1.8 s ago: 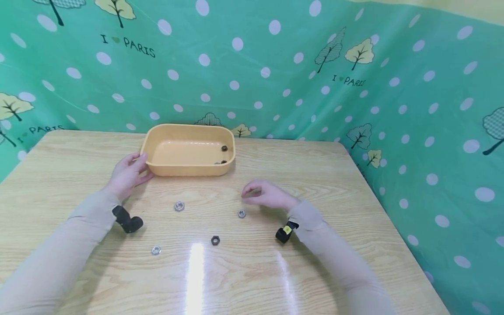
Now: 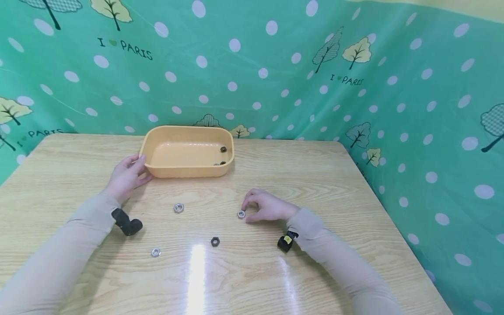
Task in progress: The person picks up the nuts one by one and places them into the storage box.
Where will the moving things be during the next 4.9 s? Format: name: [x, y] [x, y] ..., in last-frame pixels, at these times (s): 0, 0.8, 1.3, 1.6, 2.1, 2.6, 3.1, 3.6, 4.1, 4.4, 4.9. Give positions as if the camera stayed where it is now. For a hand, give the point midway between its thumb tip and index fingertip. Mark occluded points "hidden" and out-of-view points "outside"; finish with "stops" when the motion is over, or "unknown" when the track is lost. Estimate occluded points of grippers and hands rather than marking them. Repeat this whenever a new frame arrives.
silver hex nut: [241, 214] [241, 214] [242, 214] [242, 213] [240, 199] [238, 190] [232, 182] [226, 169] [219, 158] [215, 153] [209, 148]
right hand: [240, 219] [238, 218] [239, 218] [239, 218] [236, 203] [233, 193] [227, 183] [221, 170] [214, 159] [209, 154] [203, 150]

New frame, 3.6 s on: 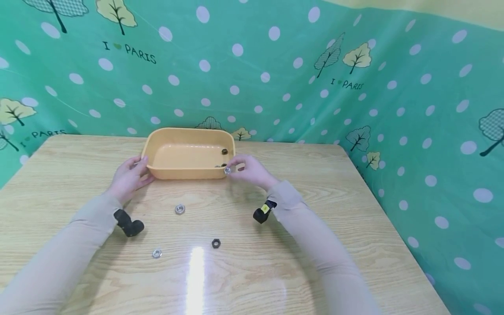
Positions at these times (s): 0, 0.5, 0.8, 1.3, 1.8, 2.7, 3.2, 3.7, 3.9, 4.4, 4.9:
silver hex nut: [228, 171] [221, 160] [217, 155] [211, 150] [208, 151] hidden hidden [220, 156] stops
right hand: [223, 172] [216, 161] [211, 156] [205, 152] [203, 151] [208, 142] [215, 149] [220, 165] [221, 173] [219, 198] [218, 213]

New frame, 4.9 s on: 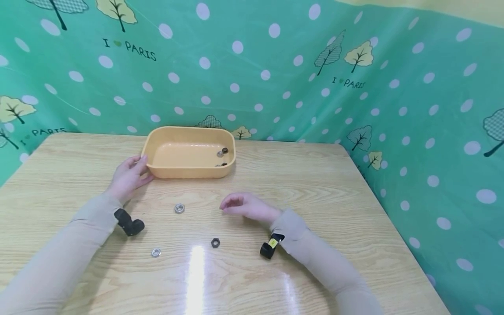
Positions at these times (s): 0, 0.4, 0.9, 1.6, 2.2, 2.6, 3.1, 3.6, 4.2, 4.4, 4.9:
black hex nut: [216, 242] [216, 242] [216, 242] [216, 242] [215, 245] [215, 243] [215, 235] [215, 226] [218, 219] [220, 213] [220, 206]
right hand: [217, 212] [217, 234] [216, 243] [213, 249] [212, 250] [211, 248] [211, 240] [211, 230] [215, 224] [216, 218] [216, 210]

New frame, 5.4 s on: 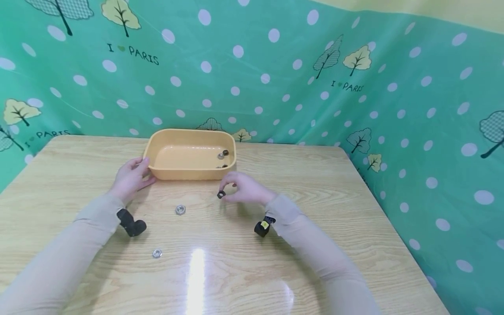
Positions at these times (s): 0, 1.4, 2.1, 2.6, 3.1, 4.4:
black hex nut: [221, 194] [218, 164] [213, 158] [209, 168] stops
right hand: [217, 197] [214, 166] [208, 160] [207, 156] [221, 147] [225, 155]

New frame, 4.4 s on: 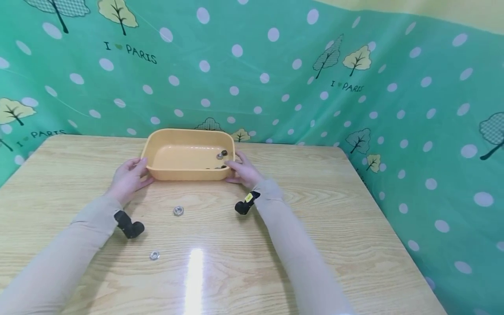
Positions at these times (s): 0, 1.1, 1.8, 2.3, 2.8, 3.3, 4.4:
left hand: [142, 157] [140, 157] [140, 157] [137, 157] [127, 149] [161, 181] [178, 212]

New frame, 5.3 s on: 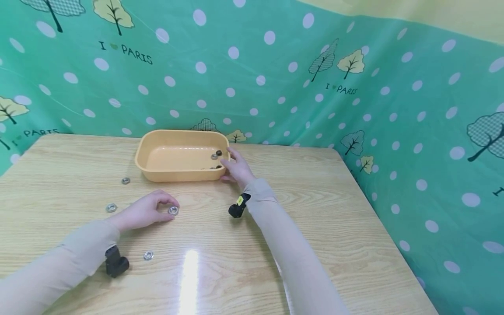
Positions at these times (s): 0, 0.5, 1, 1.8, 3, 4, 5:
large silver hex nut: [173, 210] [173, 211] [172, 211] [172, 208] [168, 191] [168, 161] [172, 151]
left hand: [172, 213] [172, 214] [170, 214] [169, 212] [164, 194] [165, 164] [167, 151]

